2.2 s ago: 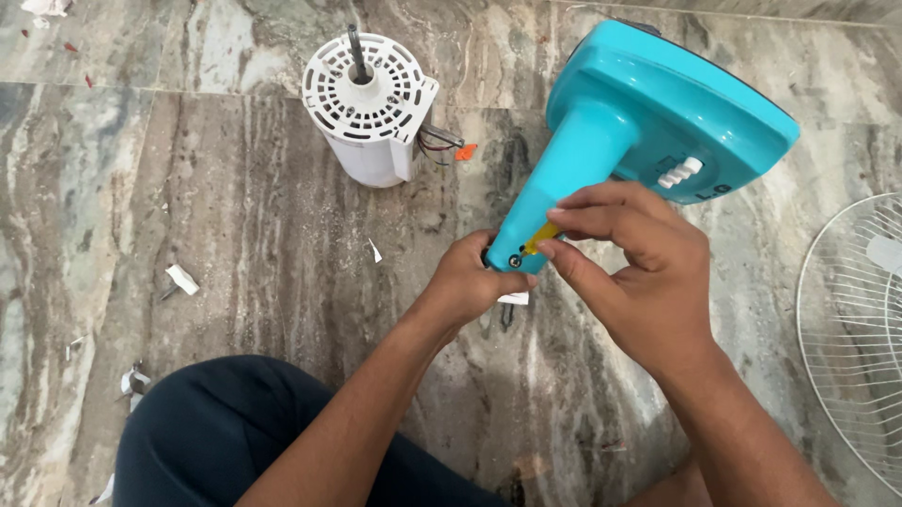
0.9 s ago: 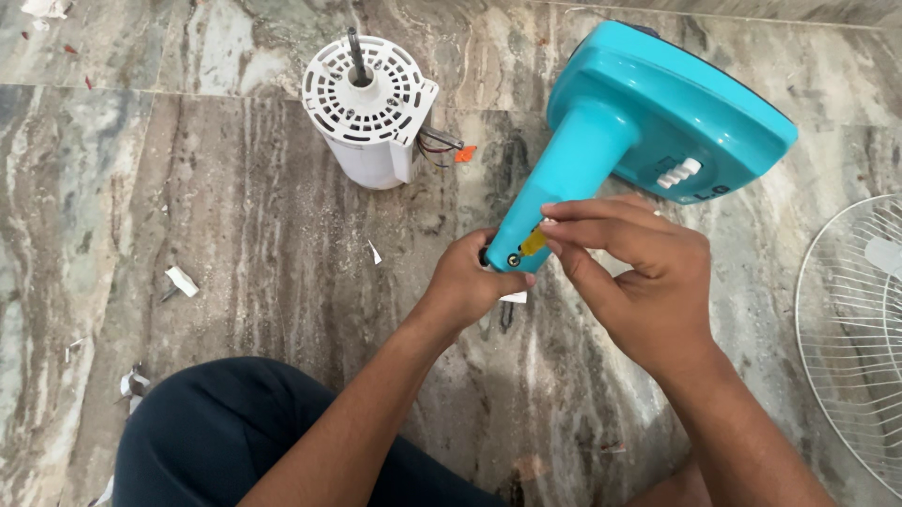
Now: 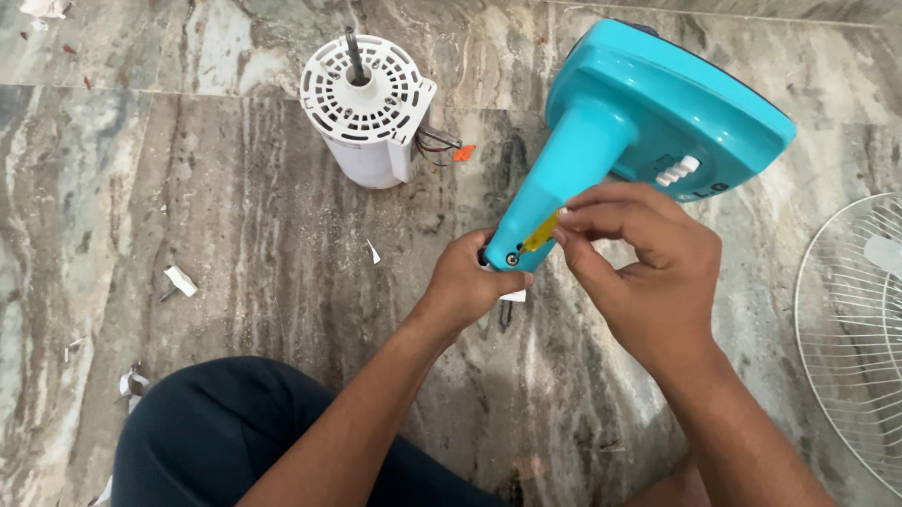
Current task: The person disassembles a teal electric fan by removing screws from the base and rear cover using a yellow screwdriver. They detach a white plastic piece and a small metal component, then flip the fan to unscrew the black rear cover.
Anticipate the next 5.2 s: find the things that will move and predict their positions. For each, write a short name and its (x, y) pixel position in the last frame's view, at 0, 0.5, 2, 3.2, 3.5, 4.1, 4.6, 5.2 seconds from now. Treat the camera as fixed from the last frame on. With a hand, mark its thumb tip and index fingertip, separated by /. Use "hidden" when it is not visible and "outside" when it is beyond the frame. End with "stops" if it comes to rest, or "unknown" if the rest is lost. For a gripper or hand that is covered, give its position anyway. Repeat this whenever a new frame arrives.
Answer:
right hand: (566, 233)/(567, 217) (561, 238)/(566, 207) (567, 240)/(556, 211) (560, 241)/(558, 218) (549, 251)/(554, 225) (563, 232)/(558, 212) (548, 248)/(557, 216) (560, 237)/(558, 210)

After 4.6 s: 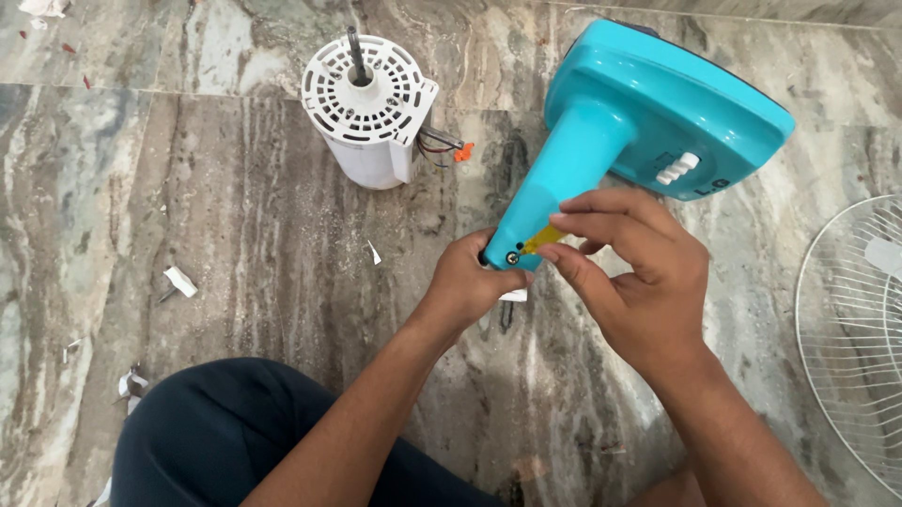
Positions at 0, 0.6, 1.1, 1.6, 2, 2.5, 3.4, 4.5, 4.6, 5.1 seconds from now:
teal fan base with neck: (623, 127) (624, 129) (623, 129) (624, 131) (625, 130) (624, 130) (618, 148) (607, 142) stops
yellow screwdriver: (541, 238) (538, 237) (540, 236) (539, 239) (540, 240) (535, 248) (537, 255) (547, 337) (542, 330) (359, 331)
long metal bolt: (512, 258) (512, 260) (512, 261) (513, 263) (514, 263) (513, 263) (532, 293) stops
small metal nut: hidden hidden hidden hidden hidden hidden hidden (509, 255) (505, 247) (317, 253)
left hand: (530, 277)/(525, 244) (529, 279)/(523, 248) (529, 279)/(520, 266) (532, 281)/(518, 249) (531, 282)/(515, 245) (530, 285)/(508, 243) (514, 310)/(505, 289) (510, 261)/(501, 247) (502, 257)/(493, 244) (273, 269)/(271, 253)
right hand: (550, 249)/(559, 217) (563, 238)/(560, 211) (563, 238)/(561, 209) (560, 236)/(559, 214) (564, 238)/(556, 216) (558, 245)/(558, 228) (567, 236)/(564, 220) (514, 261)/(510, 267) (510, 254)/(510, 257) (314, 261)/(315, 265)

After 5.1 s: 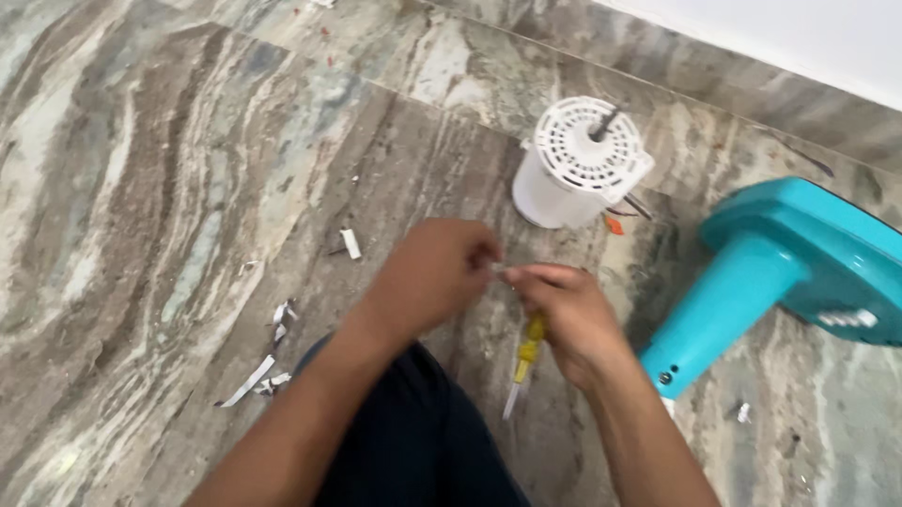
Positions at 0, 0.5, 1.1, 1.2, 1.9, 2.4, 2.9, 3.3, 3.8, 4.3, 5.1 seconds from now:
teal fan base with neck: (778, 268) (778, 268) (778, 268) (778, 268) (791, 268) (807, 275) (805, 265) (804, 256) (805, 260) (813, 274) (799, 263)
yellow screwdriver: (527, 352) (431, 293) (474, 261) (492, 248) (800, 421) (781, 421) (716, 462) (718, 461) (738, 467) (734, 453) (523, 274)
long metal bolt: (665, 377) (665, 377) (665, 377) (665, 377) (665, 377) (665, 377) (679, 385) (686, 385) (702, 397) (706, 401) (556, 249)
small metal nut: (498, 268) (398, 247) (394, 237) (394, 237) (394, 237) (394, 237) (394, 237) (394, 237) (394, 237) (394, 237) hidden
left hand: (491, 273)/(490, 258) (366, 269)/(354, 230) (379, 252)/(370, 218) (400, 250)/(393, 215) (687, 381)/(684, 314) (690, 403)/(686, 366) (696, 408)/(695, 356) (704, 408)/(705, 371) (697, 402)/(697, 368) (696, 421)/(703, 381) (474, 226)/(467, 194)
right hand: (512, 277)/(506, 279) (390, 241)/(392, 243) (476, 211)/(480, 223) (505, 221)/(509, 225) (843, 423)/(852, 387) (807, 399)/(800, 371) (723, 422)/(713, 394) (717, 417)/(712, 388) (730, 418)/(730, 402) (743, 411)/(751, 404) (544, 239)/(541, 242)

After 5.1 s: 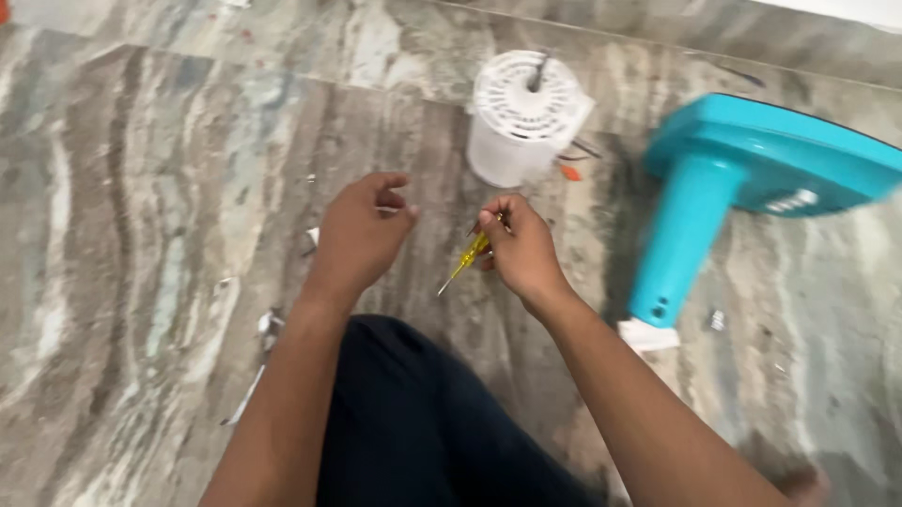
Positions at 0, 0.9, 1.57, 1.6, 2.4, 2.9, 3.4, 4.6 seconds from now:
yellow screwdriver: (472, 252) (400, 261) stops
long metal bolt: (503, 223) (417, 245) (725, 344) (729, 349) (682, 319) (674, 326) stops
left hand: (412, 215)/(400, 186) (333, 238)/(340, 237) (670, 297)/(668, 281) (681, 306)/(679, 290) (673, 321)/(674, 304) (673, 329)/(675, 313) stops
right hand: (484, 215)/(483, 218) (418, 234)/(422, 233) (758, 332)/(744, 310) (768, 345)/(753, 322) (718, 335)/(712, 318) (715, 334)/(699, 337) (712, 333)/(693, 337) (705, 348)/(700, 327)

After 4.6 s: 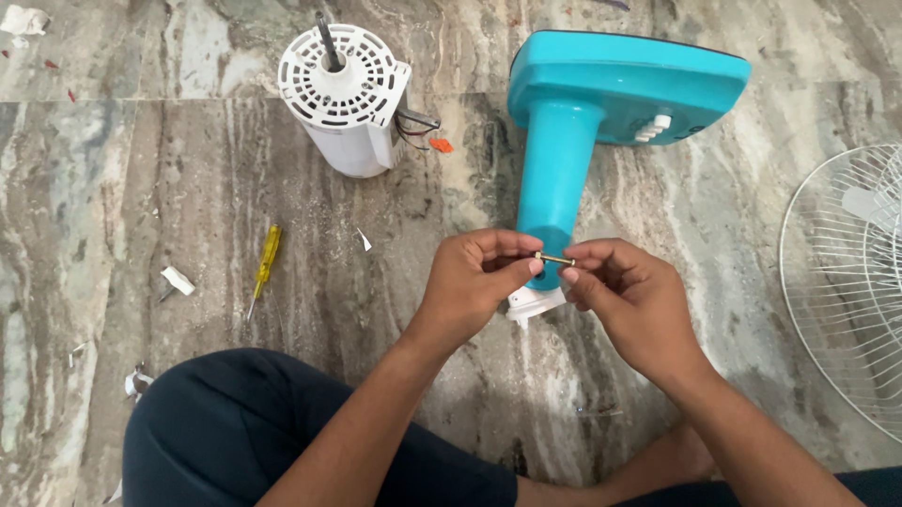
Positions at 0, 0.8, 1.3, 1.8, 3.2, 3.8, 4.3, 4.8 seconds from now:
left hand: (535, 266)/(538, 247) (534, 262)/(537, 245) (535, 260)/(536, 248) (535, 266)/(537, 252) (545, 281)/(546, 264) (550, 290)/(558, 275) (547, 287)/(556, 263) (549, 293)/(559, 266)
right hand: (569, 275)/(564, 255) (567, 272)/(564, 255) (566, 268)/(561, 252) (566, 266)/(559, 260) (581, 260)/(569, 259) stops

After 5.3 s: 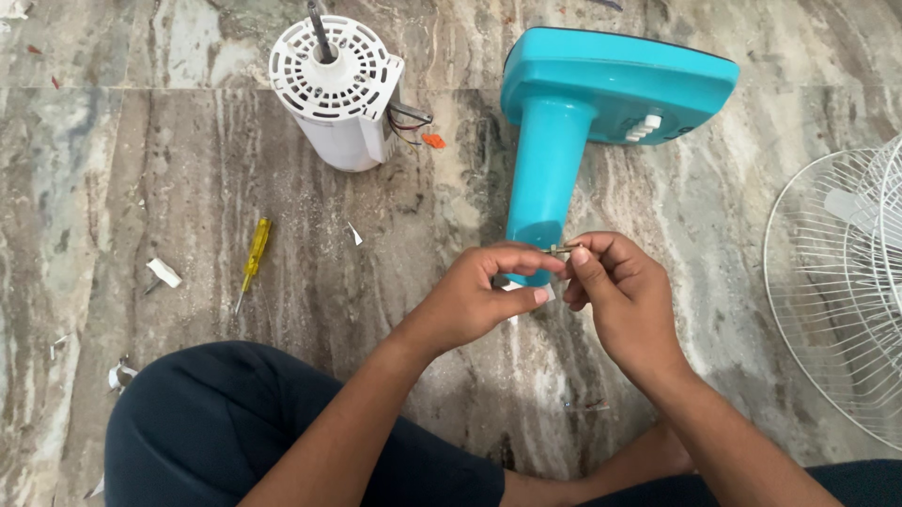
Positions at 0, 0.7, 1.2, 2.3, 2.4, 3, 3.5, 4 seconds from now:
left hand: (545, 295)/(560, 271) (540, 290)/(555, 247) (543, 298)/(560, 273) (541, 299)/(561, 264) (541, 300)/(561, 269) (541, 299)/(547, 261) (539, 299)/(560, 262) (541, 296)/(550, 257)

